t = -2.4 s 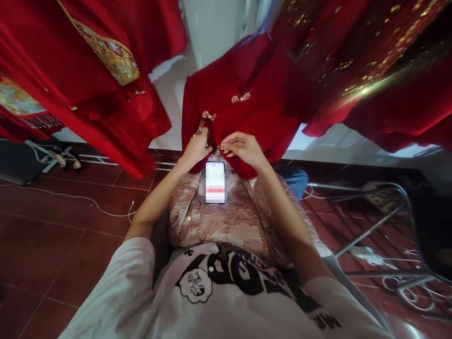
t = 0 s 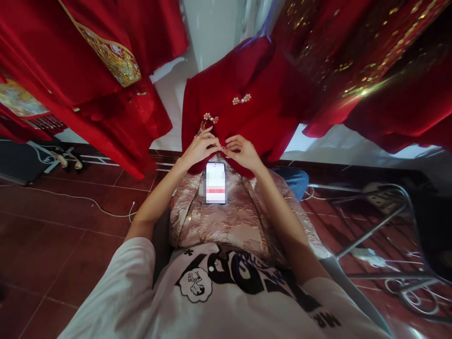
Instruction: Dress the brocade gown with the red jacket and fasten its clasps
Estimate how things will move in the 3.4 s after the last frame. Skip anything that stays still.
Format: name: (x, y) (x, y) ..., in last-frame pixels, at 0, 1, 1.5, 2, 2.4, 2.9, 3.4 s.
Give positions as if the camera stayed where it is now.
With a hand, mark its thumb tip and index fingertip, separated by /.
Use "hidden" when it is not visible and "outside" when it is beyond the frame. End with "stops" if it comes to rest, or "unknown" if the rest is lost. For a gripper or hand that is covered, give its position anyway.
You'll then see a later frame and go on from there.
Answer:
red jacket with floral clasps: (239, 109) (238, 109) (238, 110) (240, 110) (241, 109) (242, 108) (241, 98)
left hand: (222, 148)/(218, 149) (209, 114)/(213, 115) (211, 117)/(213, 117) (235, 105)/(227, 115) (242, 104)/(244, 103) (250, 99)/(253, 99) (232, 107)/(236, 106)
right hand: (218, 152)/(225, 143) (225, 150)/(232, 145) (223, 151)/(231, 147) (237, 149)/(243, 144) (241, 147)/(245, 144) (248, 123)/(252, 124) (234, 78)/(249, 81)

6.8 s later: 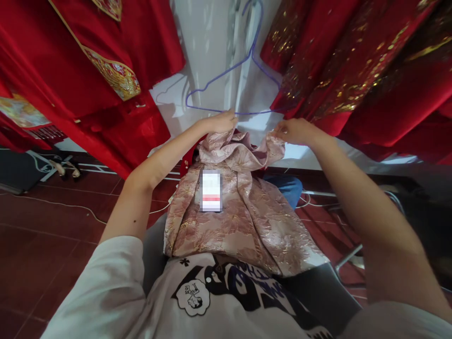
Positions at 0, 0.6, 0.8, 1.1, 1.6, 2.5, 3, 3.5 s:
left hand: (235, 120)/(236, 124) (234, 132)/(237, 132) (232, 132)/(235, 133) (232, 132)/(237, 130) (240, 131)/(243, 129) (181, 103)/(182, 109) (180, 101)/(179, 108) (178, 94)/(176, 109)
right hand: (273, 135)/(274, 137) (302, 108)/(304, 110) (307, 110)/(311, 113) (308, 116)/(312, 115) (309, 88)/(305, 86) (291, 80)/(294, 86) stops

